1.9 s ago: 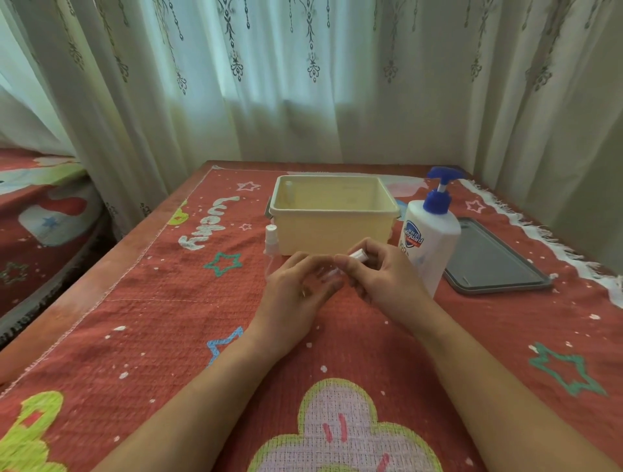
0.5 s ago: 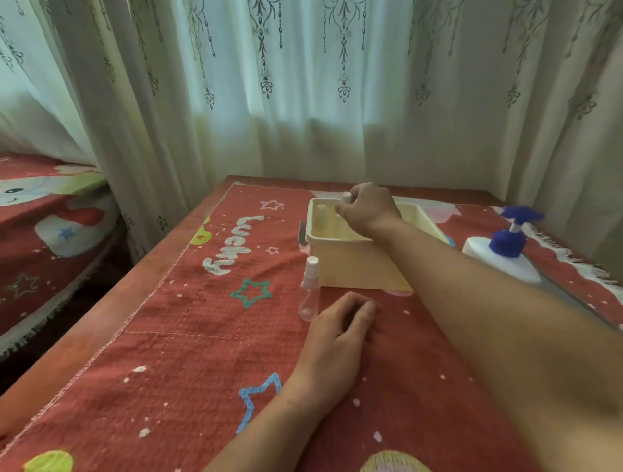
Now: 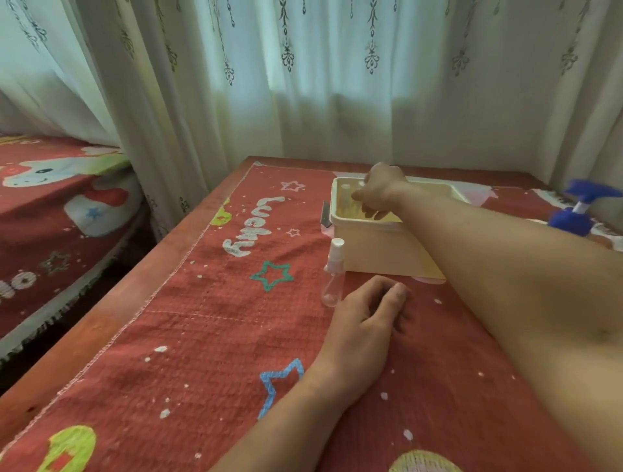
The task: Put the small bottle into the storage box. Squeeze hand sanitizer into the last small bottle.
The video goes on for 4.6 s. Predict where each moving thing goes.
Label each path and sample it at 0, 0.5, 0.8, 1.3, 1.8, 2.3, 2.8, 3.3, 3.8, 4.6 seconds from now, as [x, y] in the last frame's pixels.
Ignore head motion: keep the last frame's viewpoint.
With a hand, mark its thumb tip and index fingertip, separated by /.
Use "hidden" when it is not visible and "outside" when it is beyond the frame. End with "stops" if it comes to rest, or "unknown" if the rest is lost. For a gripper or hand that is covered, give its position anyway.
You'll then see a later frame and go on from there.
small clear spray bottle: [333, 278] [333, 278] [333, 278] [340, 269] [412, 300] [397, 300] [395, 303] [395, 302] [374, 286] [381, 286]
white spray cap with dip tube: [337, 250] [337, 250] [337, 250] [344, 252] [441, 292] [432, 291] [433, 295] [427, 295] [440, 282] [411, 309]
left hand: [403, 285]/[412, 302] [404, 286]/[414, 302] [398, 285]/[395, 296] [358, 282]/[343, 263] [424, 314]/[418, 284] [418, 308]/[414, 303] [418, 310]/[414, 303] [419, 311]/[413, 301] [397, 286]/[389, 281] [406, 292]/[387, 274]
right hand: [360, 195]/[364, 201] [364, 170]/[368, 183] [394, 150]/[409, 192] [391, 272]/[389, 247] [420, 276]/[422, 293] [425, 282]/[419, 279] [427, 289]/[419, 291] [430, 280]/[417, 291] [439, 277]/[436, 272] [415, 298]/[406, 283]

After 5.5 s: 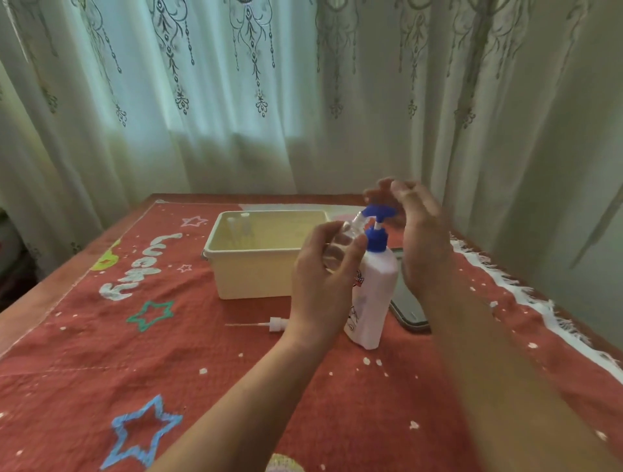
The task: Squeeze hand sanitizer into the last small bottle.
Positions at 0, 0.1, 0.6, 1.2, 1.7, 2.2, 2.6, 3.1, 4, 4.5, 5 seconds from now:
small clear spray bottle: [342, 243] [342, 241] [324, 236] [327, 234] [327, 234] [330, 235] [329, 236] [331, 232] [329, 232] [323, 231] [325, 231]
white sanitizer bottle with blue pump: [371, 290] [371, 289] [358, 285] [357, 287] [358, 287] [359, 287] [359, 288] [359, 288] [357, 288] stops
left hand: [362, 236]/[350, 227] [360, 235]/[350, 226] [343, 220]/[335, 212] [339, 229]/[332, 216] [340, 228]/[333, 215] [338, 227]/[332, 217] [338, 228]/[333, 218] [337, 223]/[333, 217] [338, 226]/[333, 217] [331, 224]/[329, 217] [331, 225]/[329, 218]
right hand: [394, 187]/[377, 189] [377, 198]/[359, 210] [358, 196]/[343, 212] [358, 203]/[347, 213] [360, 192]/[344, 212] [355, 201]/[346, 213] [356, 200]/[346, 213] [361, 189]/[341, 212] [355, 200]/[348, 207] [350, 203]/[340, 209] [350, 205]/[343, 212]

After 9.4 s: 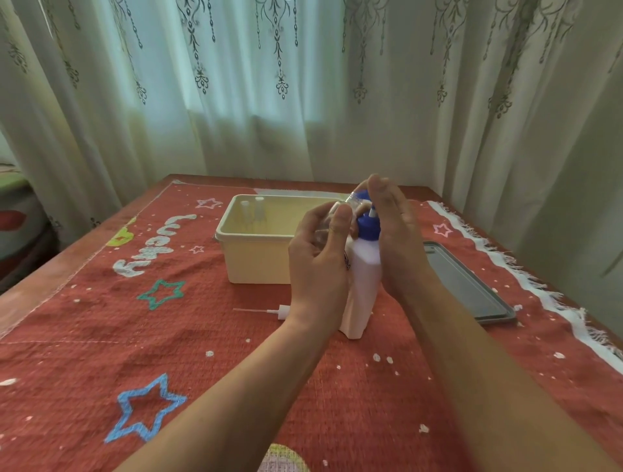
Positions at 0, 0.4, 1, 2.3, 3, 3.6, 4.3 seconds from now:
right hand: [368, 180]/[356, 196] [369, 178]/[353, 196] [370, 195]/[364, 205] [365, 188]/[358, 203] [366, 192]/[358, 202] [369, 175]/[351, 197] [366, 178]/[354, 198]

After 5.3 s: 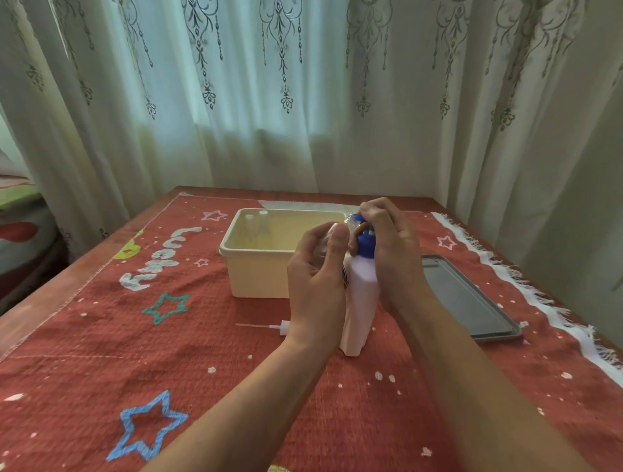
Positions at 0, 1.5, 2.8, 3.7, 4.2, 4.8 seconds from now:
right hand: [363, 209]/[357, 220] [365, 199]/[356, 218] [363, 208]/[356, 221] [367, 195]/[356, 218] [364, 193]/[354, 217] [361, 205]/[356, 221]

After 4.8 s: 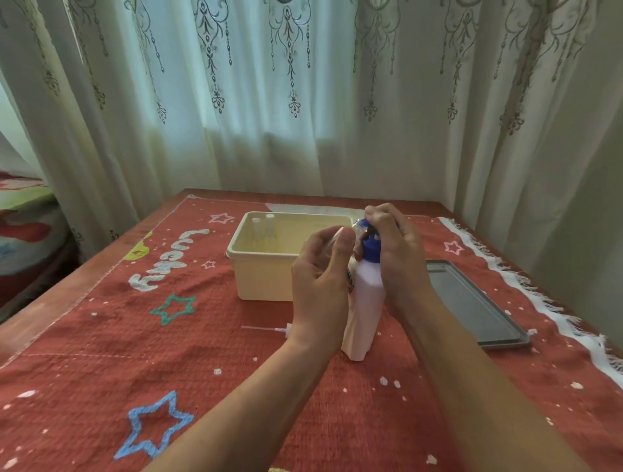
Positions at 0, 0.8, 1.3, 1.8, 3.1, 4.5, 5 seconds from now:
right hand: [368, 210]/[363, 226] [367, 210]/[361, 225] [369, 203]/[360, 222] [366, 203]/[355, 207] [365, 210]/[362, 228] [365, 214]/[361, 226] [369, 201]/[360, 221]

